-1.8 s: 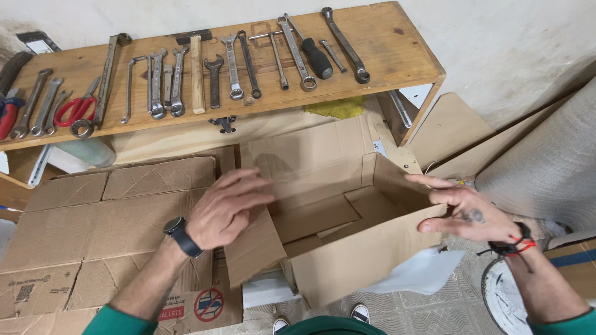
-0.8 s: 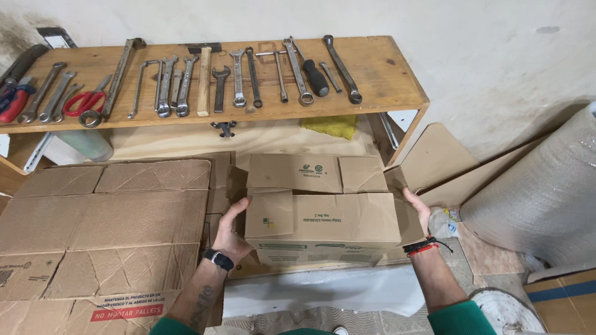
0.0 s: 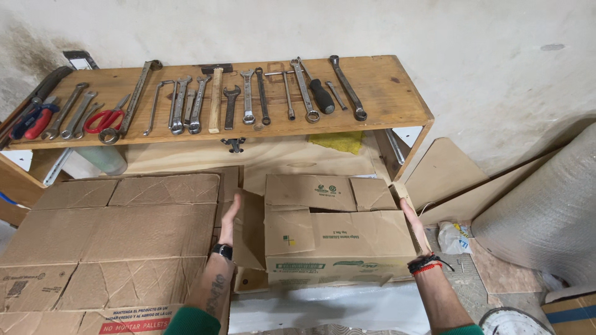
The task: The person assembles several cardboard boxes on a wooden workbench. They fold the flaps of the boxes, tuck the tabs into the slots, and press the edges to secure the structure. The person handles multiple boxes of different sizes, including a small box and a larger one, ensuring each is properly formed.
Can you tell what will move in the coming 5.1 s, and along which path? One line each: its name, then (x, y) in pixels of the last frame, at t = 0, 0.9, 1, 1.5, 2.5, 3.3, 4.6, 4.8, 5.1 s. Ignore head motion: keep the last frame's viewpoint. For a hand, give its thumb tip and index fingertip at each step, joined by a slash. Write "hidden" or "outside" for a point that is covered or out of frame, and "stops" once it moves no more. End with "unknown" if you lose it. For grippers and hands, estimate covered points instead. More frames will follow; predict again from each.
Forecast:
small cardboard box with green print: (333, 226) (317, 209) (314, 210) (323, 224) (321, 228) (314, 235) (336, 226) (337, 228) (334, 235)
left hand: (229, 196)/(249, 190) (271, 238)/(273, 244) (269, 243)/(273, 248) (277, 261)/(277, 265) (295, 209)/(293, 185) (289, 184)/(285, 182) (283, 165)/(282, 174) (273, 161)/(276, 169) (265, 161)/(268, 162)
right hand: (390, 189)/(384, 192) (384, 178)/(371, 180) (382, 176)/(369, 183) (385, 198)/(374, 200) (350, 222)/(351, 205) (319, 268)/(315, 217) (376, 259)/(383, 247) (395, 257)/(407, 252) (425, 252)/(438, 248)

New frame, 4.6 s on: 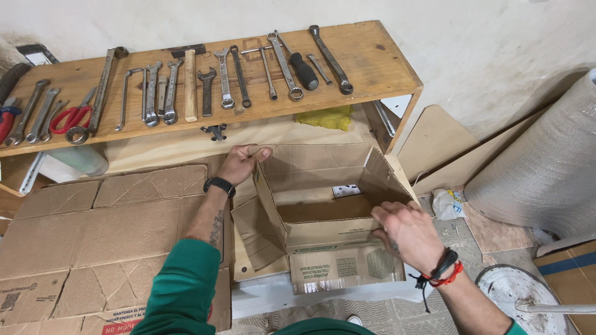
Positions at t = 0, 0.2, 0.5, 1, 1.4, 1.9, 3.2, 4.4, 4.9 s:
small cardboard box with green print: (331, 209) (332, 211) (330, 218) (341, 214) (307, 204) (215, 228) (113, 244) (103, 243) (103, 243)
left hand: (271, 151)/(271, 160) (261, 147)/(265, 155) (252, 148)/(256, 149) (253, 191)/(251, 184) (206, 202)/(208, 191) (85, 277)/(70, 261) (158, 241)/(139, 222) (308, 292)/(295, 278) (120, 287)/(131, 292)
right hand: (374, 237)/(380, 224) (393, 233)/(404, 227) (422, 225)/(434, 221) (442, 200)/(470, 184) (430, 194)/(430, 174) (326, 197)/(335, 190) (217, 229)/(191, 227) (298, 274)/(304, 287) (237, 255)/(237, 261)

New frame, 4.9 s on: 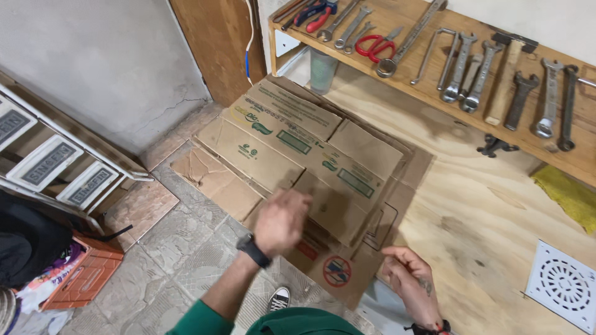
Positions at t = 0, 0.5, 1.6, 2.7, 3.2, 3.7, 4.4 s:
small cardboard box with green print: (300, 156) (306, 155) (436, 244) (556, 293) (567, 307) (555, 298) (565, 295)
left hand: (306, 207)/(305, 214) (225, 136)/(215, 130) (331, 199)/(340, 188) (487, 147)/(480, 159) (517, 219)/(538, 190) (477, 271)/(486, 260) (464, 287)/(556, 282)
right hand: (388, 256)/(383, 259) (367, 227)/(373, 227) outside outside outside outside (520, 317)/(572, 259)

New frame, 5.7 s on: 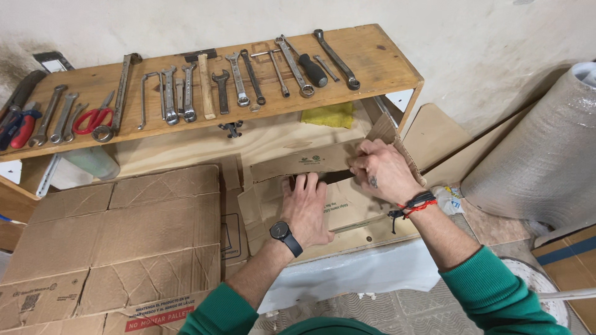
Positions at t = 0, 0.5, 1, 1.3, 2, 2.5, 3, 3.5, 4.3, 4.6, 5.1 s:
small cardboard box with green print: (321, 191) (319, 193) (327, 197) (330, 198) (330, 198) (330, 199) (326, 202) (328, 207) (340, 211) (335, 208) (329, 212)
left hand: (327, 237)/(320, 191) (326, 238)/(319, 196) (328, 246)/(324, 198) (350, 250)/(343, 196) (347, 244)/(350, 214) (355, 228)/(369, 210) (358, 251)/(360, 209) (293, 251)/(262, 238) (275, 163)/(268, 174) (281, 179)/(267, 172) (265, 213)/(249, 192)
right hand: (353, 171)/(364, 176) (348, 182)/(354, 184) (391, 176)/(403, 188) (358, 182)/(381, 194) (358, 166)/(384, 182) (335, 180)/(356, 190) (363, 183)/(367, 160) (395, 227)/(389, 225) (427, 128)/(404, 145) (383, 165)/(392, 157) (384, 191)/(380, 193)

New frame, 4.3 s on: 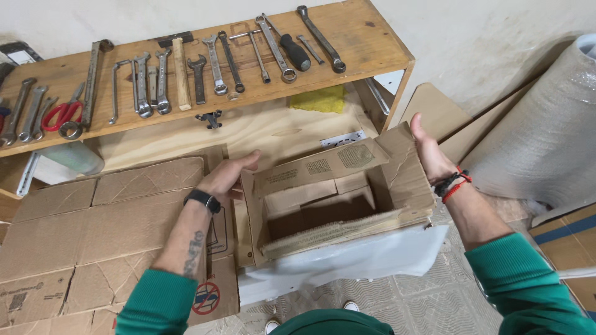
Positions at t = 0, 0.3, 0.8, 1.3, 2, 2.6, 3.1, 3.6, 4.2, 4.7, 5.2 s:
small cardboard box with green print: (326, 200) (321, 197) (313, 202) (308, 191) (317, 188) (316, 195) (316, 197) (314, 193) (316, 200) (318, 200) (325, 200)
left hand: (257, 153)/(252, 163) (265, 169)/(252, 162) (247, 205)/(231, 184) (243, 214)/(239, 197) (340, 244)/(320, 203) (346, 230)/(319, 191) (335, 233)/(321, 195) (344, 238)/(337, 196) (356, 215)/(357, 195) (358, 208)/(364, 201) (363, 216)/(374, 206)
right hand: (413, 111)/(391, 129) (369, 151)/(380, 142) (369, 179)/(365, 181) (339, 197)/(339, 157) (340, 207)/(338, 155) (331, 191)/(333, 179) (342, 184)/(339, 181) (397, 152)/(389, 182) (348, 155)/(365, 179) (355, 166)/(374, 187) (387, 163)/(396, 191)

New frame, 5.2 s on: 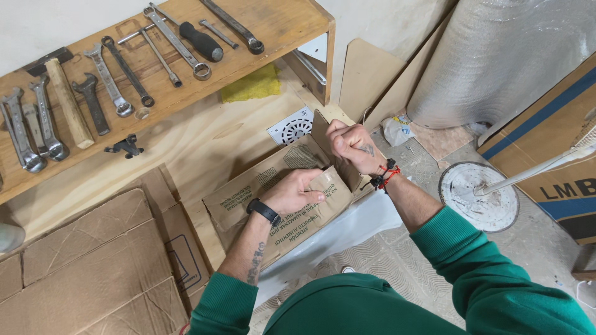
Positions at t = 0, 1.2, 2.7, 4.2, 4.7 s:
small cardboard box with green print: (282, 195) (279, 201) (275, 207) (398, 136) (393, 155)
left hand: (325, 197)/(333, 184) (327, 199)/(337, 190) (325, 231)/(300, 191) (314, 196)/(288, 161) (318, 216)/(318, 201)
right hand: (331, 140)/(348, 164) (313, 142)/(338, 161) (295, 174)/(287, 143) (432, 196)/(423, 177) (401, 170)/(398, 177)

